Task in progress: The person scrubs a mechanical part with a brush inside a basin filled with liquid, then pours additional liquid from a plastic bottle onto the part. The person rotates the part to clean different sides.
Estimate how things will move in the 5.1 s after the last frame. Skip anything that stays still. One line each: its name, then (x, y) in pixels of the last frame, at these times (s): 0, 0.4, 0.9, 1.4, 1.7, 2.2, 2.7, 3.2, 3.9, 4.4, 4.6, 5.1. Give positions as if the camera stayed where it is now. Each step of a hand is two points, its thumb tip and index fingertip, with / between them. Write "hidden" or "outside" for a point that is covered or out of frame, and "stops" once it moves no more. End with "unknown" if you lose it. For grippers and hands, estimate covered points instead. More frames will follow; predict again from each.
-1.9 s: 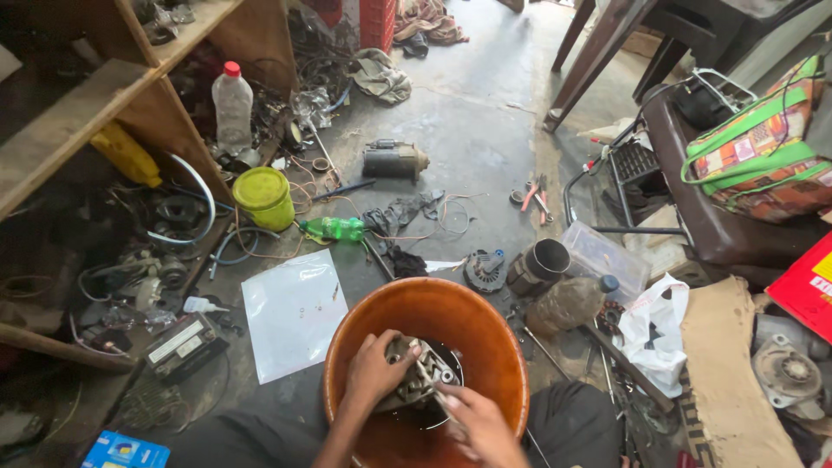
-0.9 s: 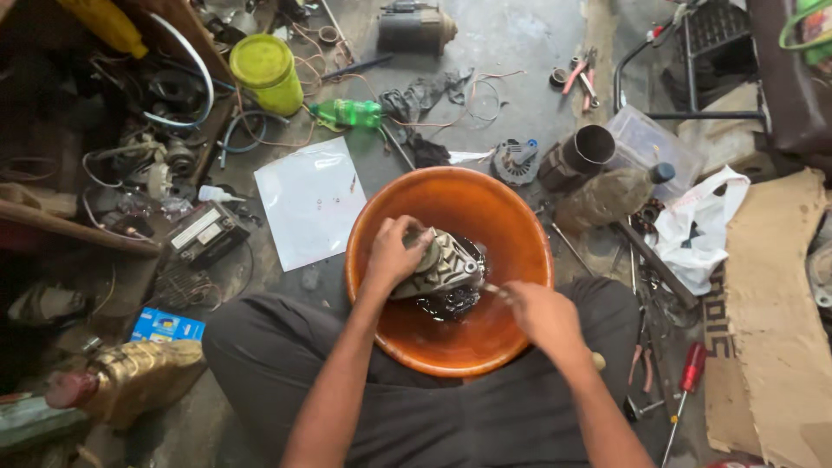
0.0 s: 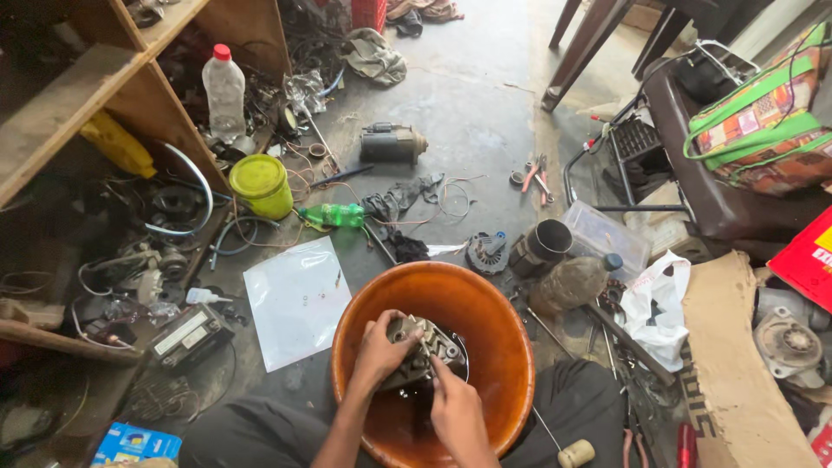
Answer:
silver metal alternator: (421, 351) (418, 354) (423, 348) (426, 350) (427, 352) (421, 354) (414, 355) (424, 355) (427, 358) (429, 354) (429, 356) (429, 379)
dirty toothbrush: (430, 358) (426, 370) (425, 366) (457, 383) (467, 381) (484, 377) (433, 350) (459, 368) (488, 359) (496, 380) (472, 377) (455, 359)
left hand: (421, 328)/(406, 314) (426, 338)/(409, 320) (424, 332)/(403, 316) (423, 328)/(393, 321) (433, 342)/(418, 314) (409, 321)/(402, 316) (399, 327)/(401, 323) (433, 370)/(412, 326) (427, 379)/(425, 337) (436, 371)/(405, 321) (436, 369)/(405, 325) (432, 404)/(428, 344)
right hand: (440, 384)/(434, 355) (435, 373)/(424, 356) (426, 371)/(419, 351) (461, 393)/(450, 371) (479, 382)/(469, 374) (500, 390)/(494, 370) (443, 372)/(436, 354) (469, 383)/(461, 362) (497, 378)/(492, 363) (503, 399)/(498, 386) (482, 398)/(479, 373) (471, 383)/(463, 364)

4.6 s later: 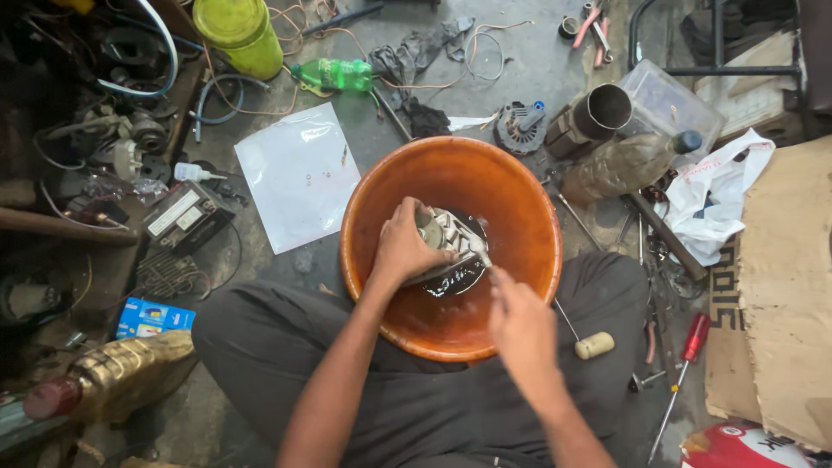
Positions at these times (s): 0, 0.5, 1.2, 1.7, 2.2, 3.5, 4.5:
silver metal alternator: (445, 243) (444, 266) (444, 269) (443, 267) (440, 265) (440, 269) (431, 230)
dirty toothbrush: (490, 266) (473, 248) (495, 261) (476, 256) (461, 242) (509, 225) (469, 277)
left hand: (452, 256)/(420, 210) (446, 290)/(445, 232) (451, 284)/(434, 236) (445, 296)/(432, 236) (456, 281)/(413, 219) (444, 298)/(437, 225) (433, 221)/(397, 214)
right hand: (499, 287)/(498, 263) (488, 272)/(482, 253) (506, 279)/(500, 263) (496, 265)/(487, 252) (489, 255)/(477, 242) (524, 248)/(515, 234) (478, 285)/(481, 287)

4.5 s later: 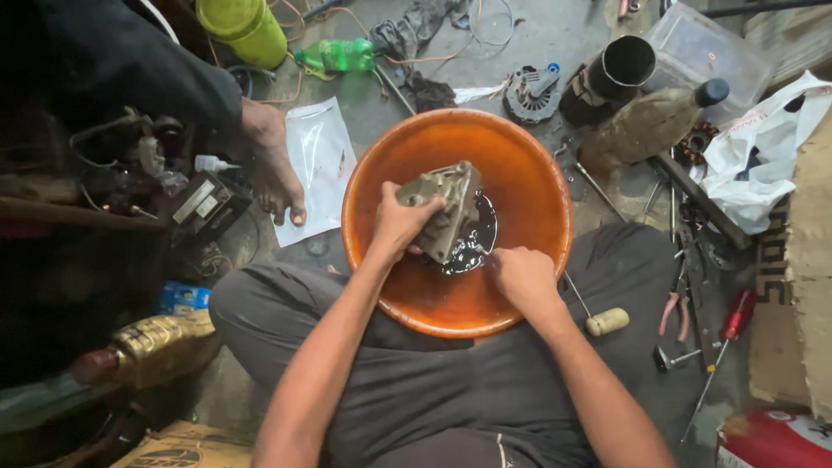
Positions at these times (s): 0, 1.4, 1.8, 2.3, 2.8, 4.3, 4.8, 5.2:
silver metal alternator: (442, 208) (448, 216) (454, 208) (458, 209) (462, 207) stops
dirty toothbrush: (485, 255) (516, 253) (460, 199) (454, 217) (451, 217) (474, 223) (467, 197) (468, 209)
left hand: (441, 199)/(408, 194) (416, 203)/(401, 204) (455, 221)/(429, 179) (452, 248)/(433, 181) (453, 239)/(429, 179) (470, 245)/(443, 175) stops
right hand: (494, 263)/(498, 265) (522, 264)/(517, 253) (476, 218)/(468, 202) (461, 257)/(457, 226) (458, 266)/(455, 234) (480, 254)/(476, 227) stops

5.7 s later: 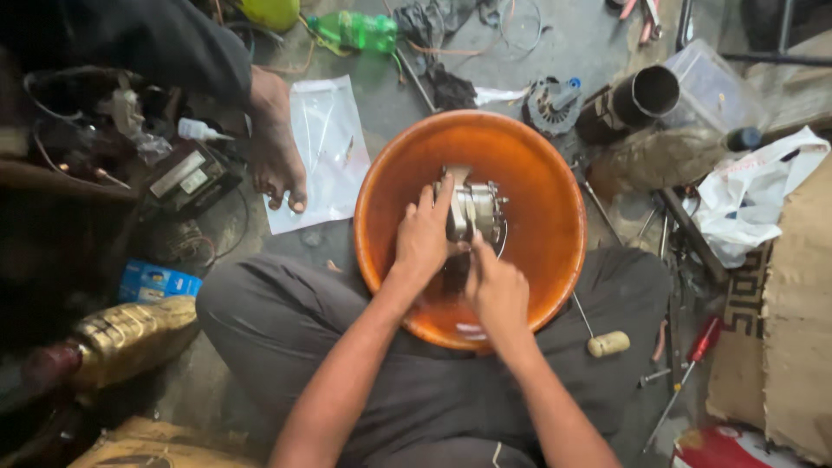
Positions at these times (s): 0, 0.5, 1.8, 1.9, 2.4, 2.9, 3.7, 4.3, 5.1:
silver metal alternator: (469, 208) (469, 204) (470, 234) stops
dirty toothbrush: (472, 222) (470, 212) (548, 230) (529, 227) (463, 237) (461, 246) (490, 225) (480, 242) (498, 217)
left hand: (463, 248)/(446, 175) (468, 247)/(434, 175) (440, 240)/(454, 204) (439, 240)/(458, 204) (443, 236)/(460, 201) (443, 241)/(462, 205) (452, 235)/(464, 202) (446, 239)/(464, 203) (457, 240)/(466, 204)
right hand: (473, 248)/(472, 228) (474, 247)/(472, 227) (544, 252)/(552, 236) (529, 250)/(534, 231) (483, 266)/(479, 234) (480, 265)/(473, 233) (490, 269)/(489, 243) (488, 258)/(484, 235) (494, 264)/(487, 233)

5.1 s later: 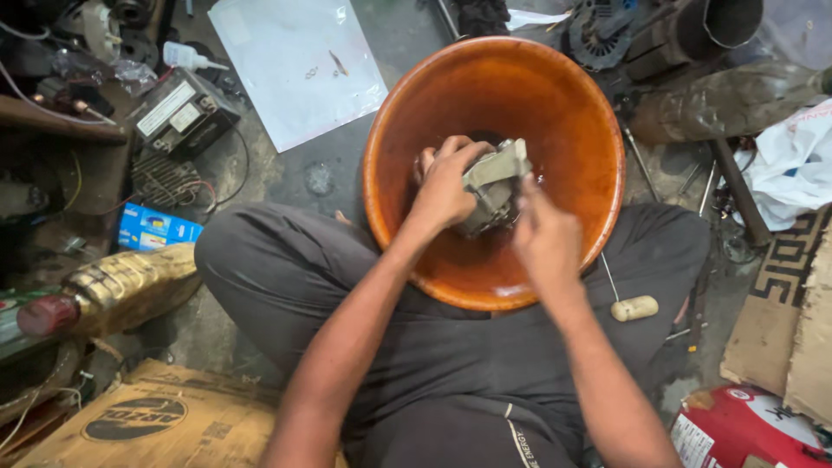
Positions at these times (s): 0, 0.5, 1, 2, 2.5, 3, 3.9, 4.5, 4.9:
dirty toothbrush: (524, 169) (506, 196) (492, 198) (520, 199) (515, 195) (525, 175) (540, 203) (509, 208) (516, 210)
left hand: (475, 193)/(488, 154) (478, 191)/(491, 155) (476, 193)/(490, 154) (478, 192)/(494, 155) (478, 195)/(492, 156) (469, 194)/(491, 154) (474, 208)/(493, 164) (493, 204)/(487, 153) (493, 213)/(484, 167)
right hand: (515, 220)/(510, 186) (509, 222)/(505, 192) (509, 223)/(510, 198) (514, 212)/(514, 187) (509, 223)/(507, 199) (520, 216)/(518, 189) (544, 216)/(548, 213) (516, 221)/(515, 221) (528, 223)/(530, 220)

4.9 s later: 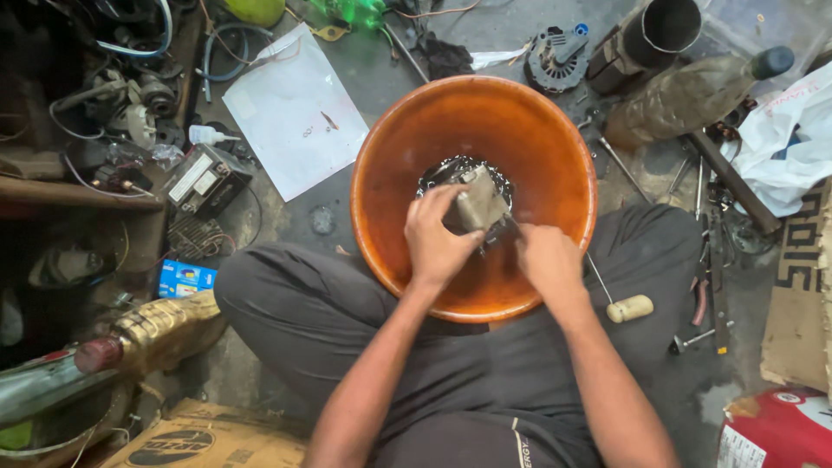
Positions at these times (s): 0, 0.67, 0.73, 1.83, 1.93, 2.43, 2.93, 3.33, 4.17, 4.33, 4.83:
dirty toothbrush: (512, 226) (494, 219) (494, 199) (499, 199) (484, 224) (478, 220) (483, 220) (498, 189) (482, 204) (479, 208) (491, 235)
left hand: (482, 230)/(466, 189) (480, 238)/(471, 193) (480, 238)/(472, 193) (479, 239)/(470, 191) (479, 241)/(469, 192) (477, 237)/(469, 192) (478, 238)/(469, 191) (476, 237)/(468, 191) (473, 235)/(466, 190) (472, 236)/(466, 190) (494, 213)/(469, 177)
right hand: (525, 238)/(527, 235) (502, 241)/(501, 216) (503, 236)/(503, 214) (504, 239)/(501, 217) (502, 242)/(498, 221) (498, 239)/(491, 216) (498, 239)/(492, 220) (497, 232)/(494, 224) (487, 246)/(485, 224) (484, 244)/(483, 217) (505, 248)/(506, 249)

